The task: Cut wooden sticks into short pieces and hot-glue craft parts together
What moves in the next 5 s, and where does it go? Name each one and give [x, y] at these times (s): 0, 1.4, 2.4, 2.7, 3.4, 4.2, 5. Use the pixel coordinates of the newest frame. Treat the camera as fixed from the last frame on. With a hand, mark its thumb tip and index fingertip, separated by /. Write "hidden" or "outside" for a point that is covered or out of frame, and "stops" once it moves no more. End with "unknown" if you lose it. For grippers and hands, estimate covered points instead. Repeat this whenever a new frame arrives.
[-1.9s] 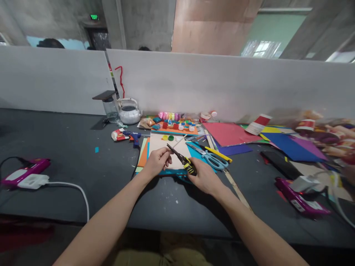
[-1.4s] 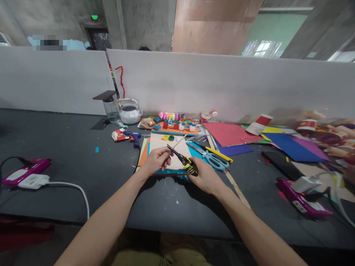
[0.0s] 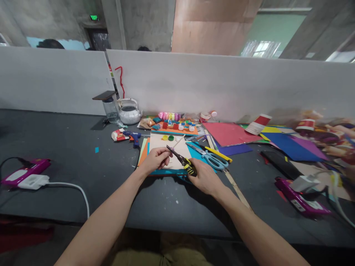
black and yellow pliers: [184, 161] [210, 168] [195, 166] [197, 168] [206, 157] [197, 148] [184, 160]
thin wooden stick: [176, 145] [174, 156] [171, 153] [168, 151] stops
left hand: [172, 152]/[171, 157] [172, 159]/[170, 165] [173, 154]/[174, 157] [171, 151]/[173, 154] stops
right hand: [190, 173]/[186, 162] [178, 156]/[178, 159] [201, 175]/[205, 169] [205, 180]/[206, 172] [206, 169]/[202, 154] [189, 157]/[187, 151] [183, 170]/[185, 161]

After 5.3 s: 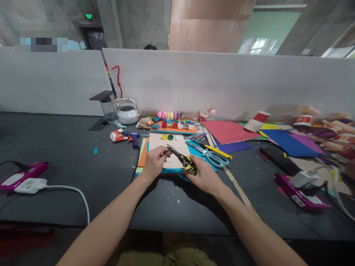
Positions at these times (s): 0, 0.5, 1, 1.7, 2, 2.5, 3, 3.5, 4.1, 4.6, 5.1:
right hand: [185, 169]/[186, 163] [188, 166]/[189, 159] [185, 169]/[187, 161] [185, 170]/[188, 167] [188, 166]/[190, 162] [186, 169]/[188, 163] [185, 170]/[187, 166] [187, 169]/[189, 163] [190, 168]/[193, 167] [186, 171]/[189, 167] [188, 169]/[190, 164]

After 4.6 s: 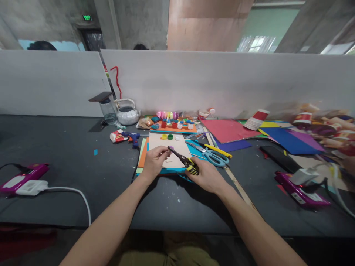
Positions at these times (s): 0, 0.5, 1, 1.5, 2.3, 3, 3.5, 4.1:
black and yellow pliers: [186, 161] [188, 160] [187, 161] [188, 161] [188, 158] [188, 160] [188, 160] [192, 154]
right hand: [186, 170]/[189, 167] [188, 169]/[190, 164] [185, 170]/[188, 166] [190, 169]/[192, 168] [189, 166]/[191, 160] [191, 168]/[193, 165] [189, 169]/[191, 165] [192, 163]/[196, 158]

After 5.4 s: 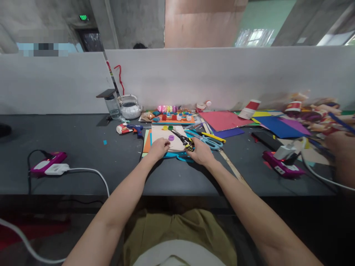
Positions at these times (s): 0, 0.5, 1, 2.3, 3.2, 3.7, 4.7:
left hand: [168, 146]/[170, 145] [172, 138]/[171, 138] stops

